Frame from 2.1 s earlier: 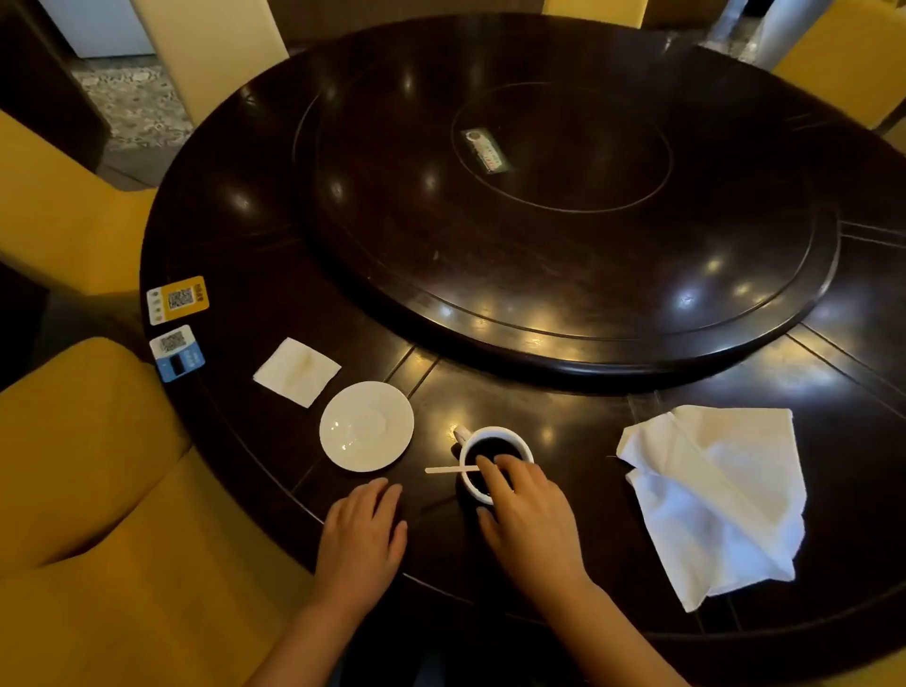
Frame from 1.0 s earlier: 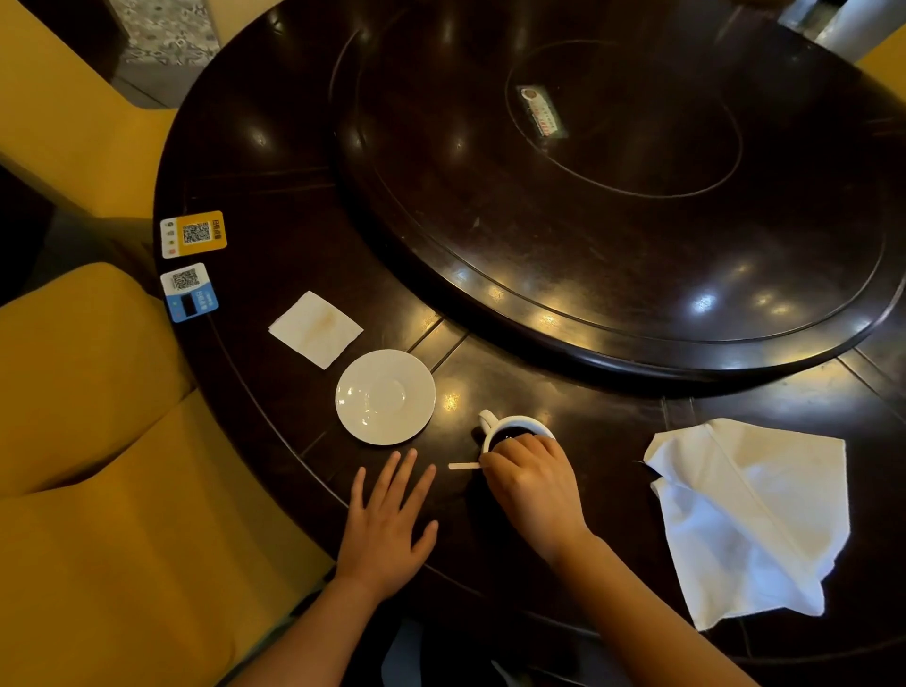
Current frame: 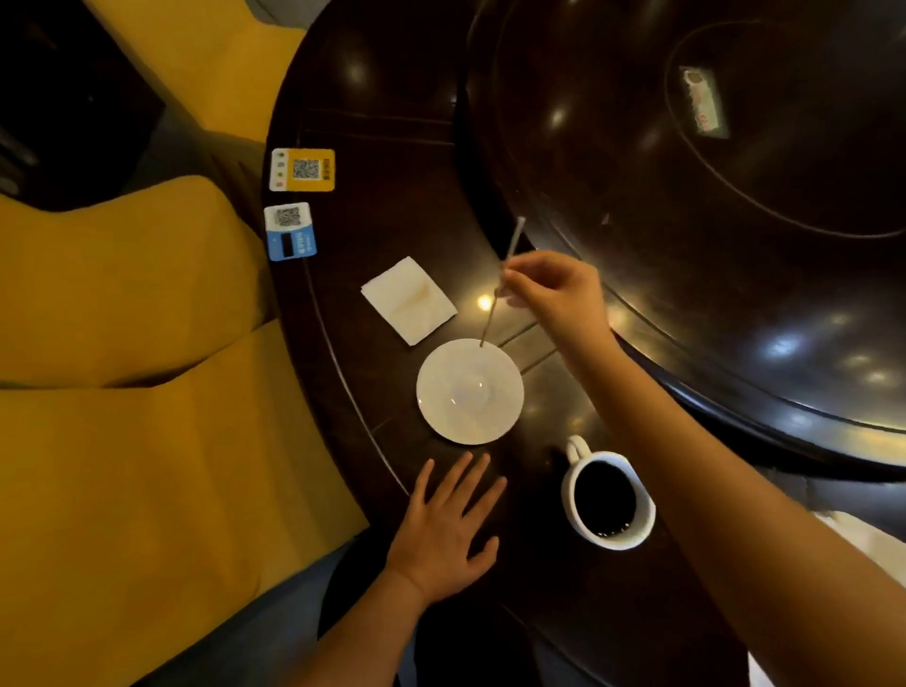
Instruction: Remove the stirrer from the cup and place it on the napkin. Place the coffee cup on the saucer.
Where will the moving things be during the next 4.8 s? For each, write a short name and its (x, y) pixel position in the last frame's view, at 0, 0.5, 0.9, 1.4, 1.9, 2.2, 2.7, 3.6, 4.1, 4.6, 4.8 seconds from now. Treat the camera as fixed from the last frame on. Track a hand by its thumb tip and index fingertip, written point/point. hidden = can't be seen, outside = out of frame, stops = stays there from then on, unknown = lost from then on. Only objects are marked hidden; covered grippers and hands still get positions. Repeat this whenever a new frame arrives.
wooden coffee stirrer: (501, 282) (363, 327) (385, 317) stops
white coffee cup: (607, 499) (607, 499) (607, 499) (607, 499) (607, 499) (607, 495) (564, 429) (470, 379) (473, 382) stops
right hand: (494, 273)/(488, 267) (395, 338)/(378, 323) (368, 351)/(375, 320) (380, 351)/(388, 314) (559, 512)/(614, 436) (571, 519)/(618, 443) (527, 458)/(573, 377) (443, 408)/(470, 332) (446, 416)/(470, 335) (517, 454)/(534, 415) (603, 547)/(615, 542)

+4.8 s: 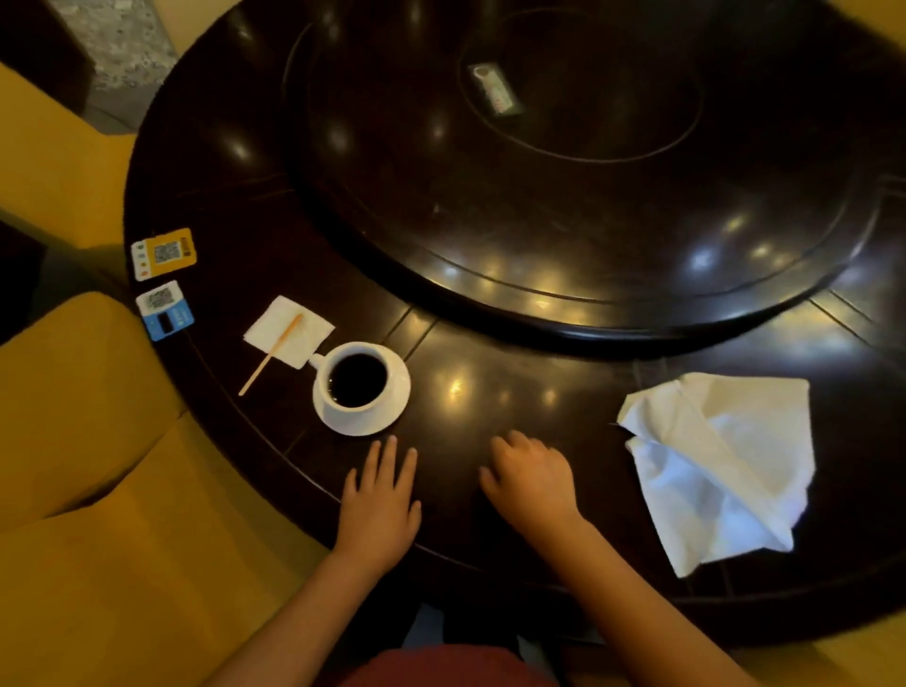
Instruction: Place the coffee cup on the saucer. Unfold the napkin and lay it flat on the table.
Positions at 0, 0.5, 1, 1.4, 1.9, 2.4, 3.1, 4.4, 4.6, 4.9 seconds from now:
white cloth napkin: (719, 465) (719, 465) (715, 460) (765, 475) (640, 457) (601, 436) (827, 49) (556, 417) (557, 433) (562, 436)
left hand: (419, 501)/(407, 448) (629, 456)/(645, 411) (679, 492)/(689, 482) (678, 475)/(687, 460) (683, 352)/(677, 367) (488, 346)/(490, 355) outside (428, 546)/(420, 549) (428, 571)/(419, 573) (500, 525)/(501, 478)
right hand: (491, 469)/(503, 462) (717, 530)/(754, 487) (713, 527)/(716, 513) (689, 467)/(689, 470) (708, 423)/(704, 419) (779, 396)/(778, 399) outside (695, 641)/(691, 621) (690, 642)/(694, 637) (600, 553)/(601, 510)

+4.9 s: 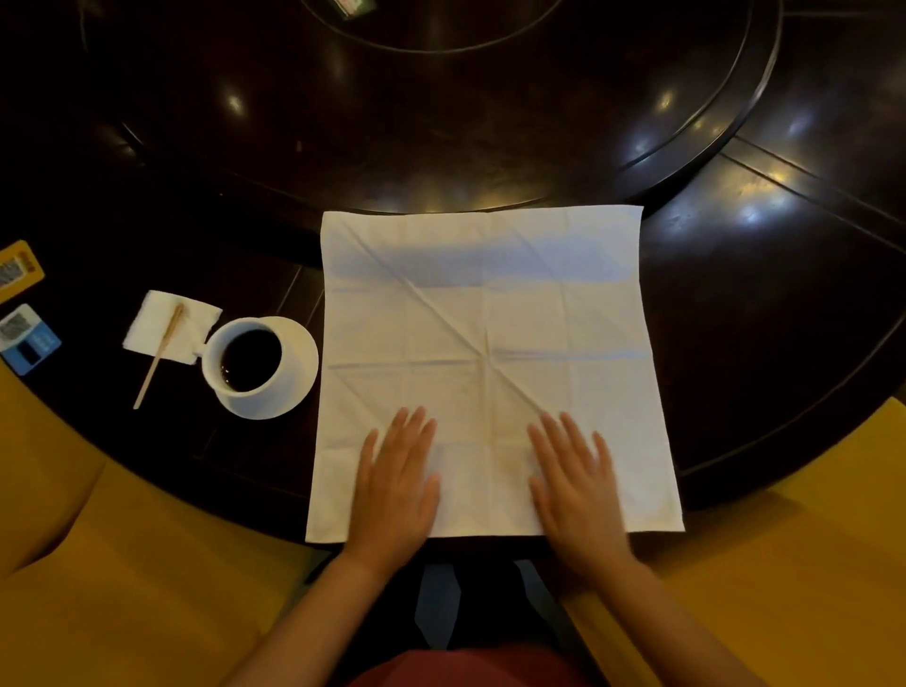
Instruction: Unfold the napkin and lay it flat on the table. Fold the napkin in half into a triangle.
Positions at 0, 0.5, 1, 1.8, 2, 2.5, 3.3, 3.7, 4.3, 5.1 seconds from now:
white cloth napkin: (487, 361) (488, 364) (484, 374) (484, 374) (484, 374) (483, 386) (465, 368) (441, 357) (446, 359) (501, 420)
left hand: (432, 468)/(427, 421) (407, 434)/(392, 385) (467, 357)/(458, 314) (466, 383)/(445, 333) (550, 449)/(545, 392) (586, 490)/(576, 437) (420, 368)/(425, 367) (346, 315)/(330, 300) (472, 405)/(451, 360) (489, 449)/(490, 411)
right hand: (536, 468)/(534, 425) (576, 426)/(597, 384) (486, 355)/(484, 317) (576, 409)/(568, 353) (633, 552)/(598, 478) (657, 528)/(638, 502) (481, 306)/(477, 303) (381, 247)/(379, 245) (395, 251)/(398, 252) (464, 293)/(467, 289)

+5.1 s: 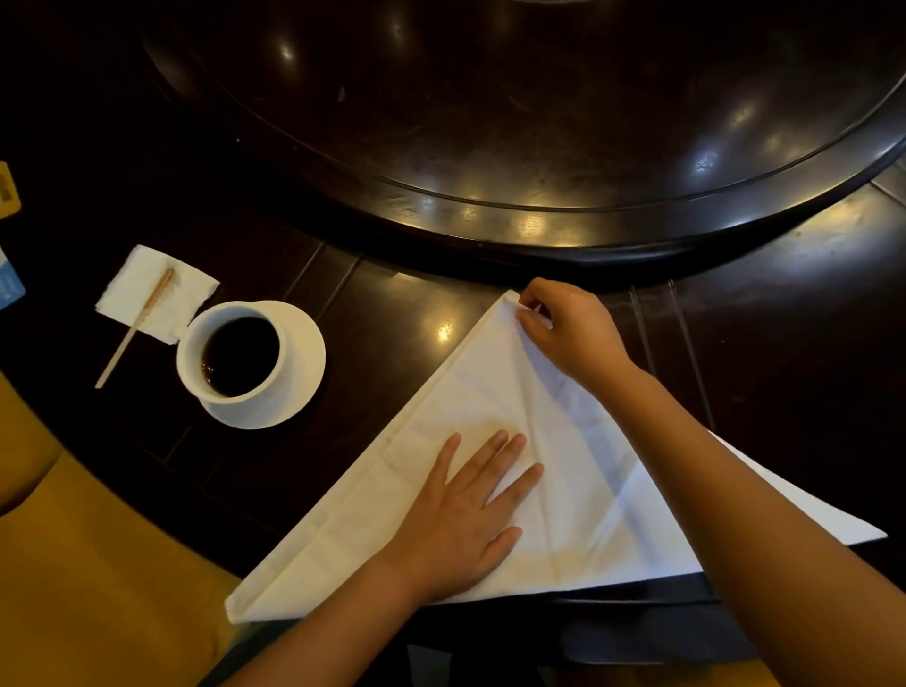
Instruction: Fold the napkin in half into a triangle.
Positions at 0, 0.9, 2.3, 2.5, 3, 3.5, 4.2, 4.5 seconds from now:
white cloth napkin: (538, 475) (545, 456) stops
left hand: (521, 515)/(526, 460) (514, 509)/(520, 430) (563, 506)/(555, 439) (563, 525)/(561, 457) (365, 520)/(352, 453) (541, 504)/(511, 433) (544, 554)/(536, 475) (587, 531)/(567, 453)
right hand: (518, 309)/(521, 304) (536, 515)/(551, 450) (629, 509)/(644, 451) (598, 501)/(614, 441) (592, 506)/(614, 441) (548, 467)/(542, 404) (534, 363)/(536, 308) (657, 475)/(670, 411)

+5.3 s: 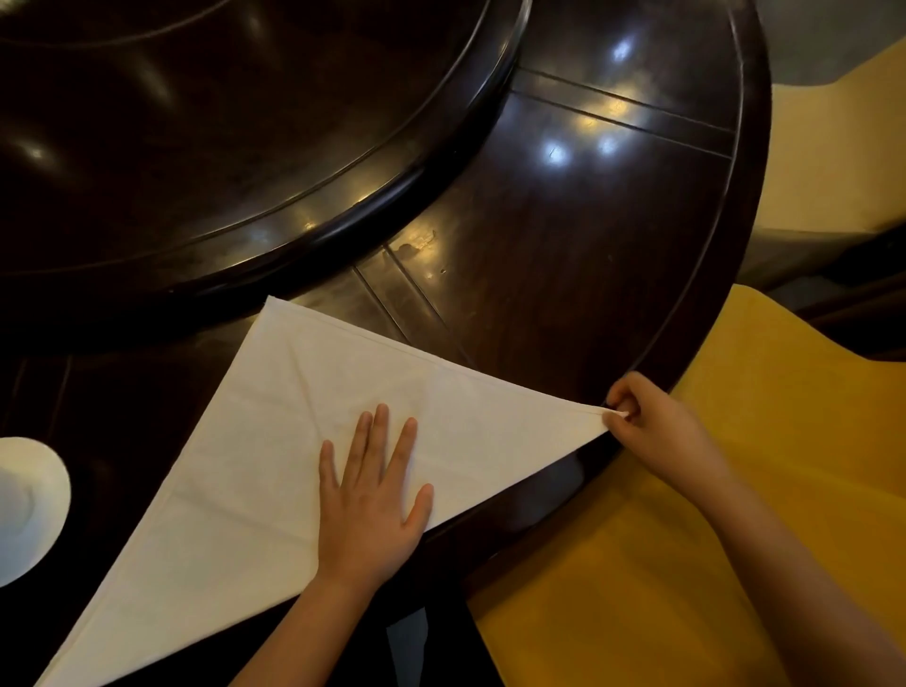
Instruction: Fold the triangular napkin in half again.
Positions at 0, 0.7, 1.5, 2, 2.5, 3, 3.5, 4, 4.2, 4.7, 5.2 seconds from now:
white cloth napkin: (311, 467) (259, 486) (254, 480) (253, 476) (253, 476) (253, 476) (253, 476) (215, 489) (163, 515) (222, 480) (299, 431)
left hand: (428, 474)/(402, 417) (371, 467)/(329, 413) (390, 459)/(337, 417) (378, 517)/(339, 459) (379, 517)/(341, 462) (329, 539)/(290, 487) (115, 654)/(62, 630) outside (22, 675)/(15, 663) (112, 544)/(146, 514) (245, 419)/(227, 374)
right hand: (603, 411)/(607, 403) (331, 291)/(325, 294) (293, 351)/(271, 311) (298, 385)/(279, 327) (384, 465)/(359, 387) (337, 475)/(312, 401) (247, 565)/(214, 501) (224, 574)/(210, 500) (126, 618)/(122, 556) (163, 503)/(154, 499) (256, 315)/(257, 305)

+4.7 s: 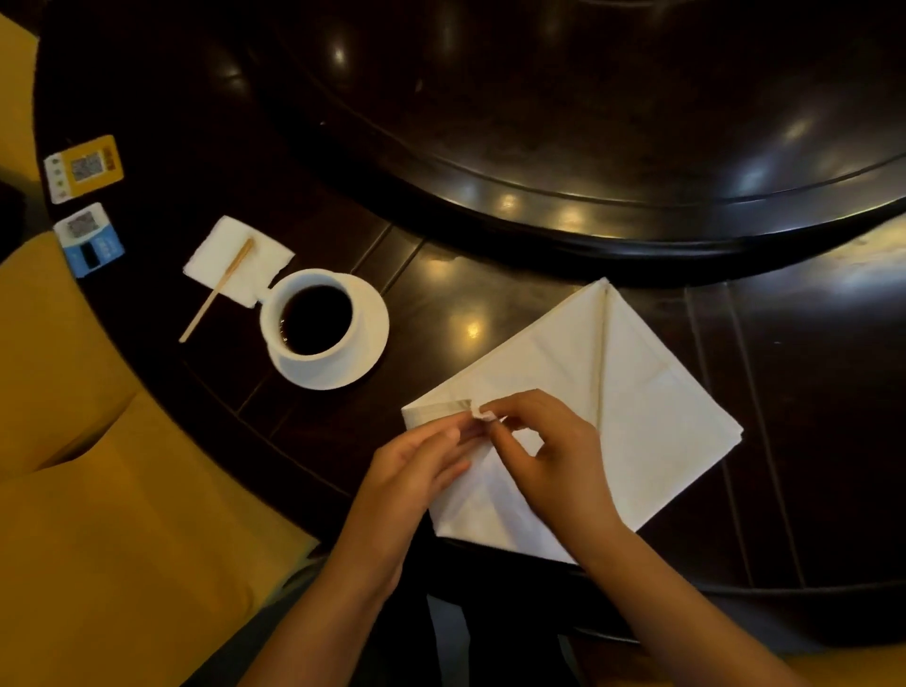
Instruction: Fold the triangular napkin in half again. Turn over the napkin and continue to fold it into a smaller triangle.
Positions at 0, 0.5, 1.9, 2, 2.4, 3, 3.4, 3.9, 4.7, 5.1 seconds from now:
white cloth napkin: (580, 432) (594, 415) (592, 419) (592, 419) (592, 419) (582, 451) (583, 451) (582, 468) (725, 349) (600, 441)
left hand: (467, 425)/(491, 416) (580, 382)/(560, 330) (602, 556)/(615, 478) (599, 438)/(579, 370) (537, 386)/(503, 327) (519, 406)/(496, 352) (526, 375)/(513, 344) (532, 370)/(533, 368) (556, 326)/(563, 317) (562, 433)/(547, 378)
right hand: (491, 412)/(486, 404) (602, 292)/(600, 281) (589, 341)/(579, 292) (587, 342)/(578, 291) (585, 344)/(580, 293) (630, 382)/(651, 342) (630, 385)/(648, 373) (626, 400)/(636, 393) (820, 377)/(802, 362) (618, 462)/(619, 404)

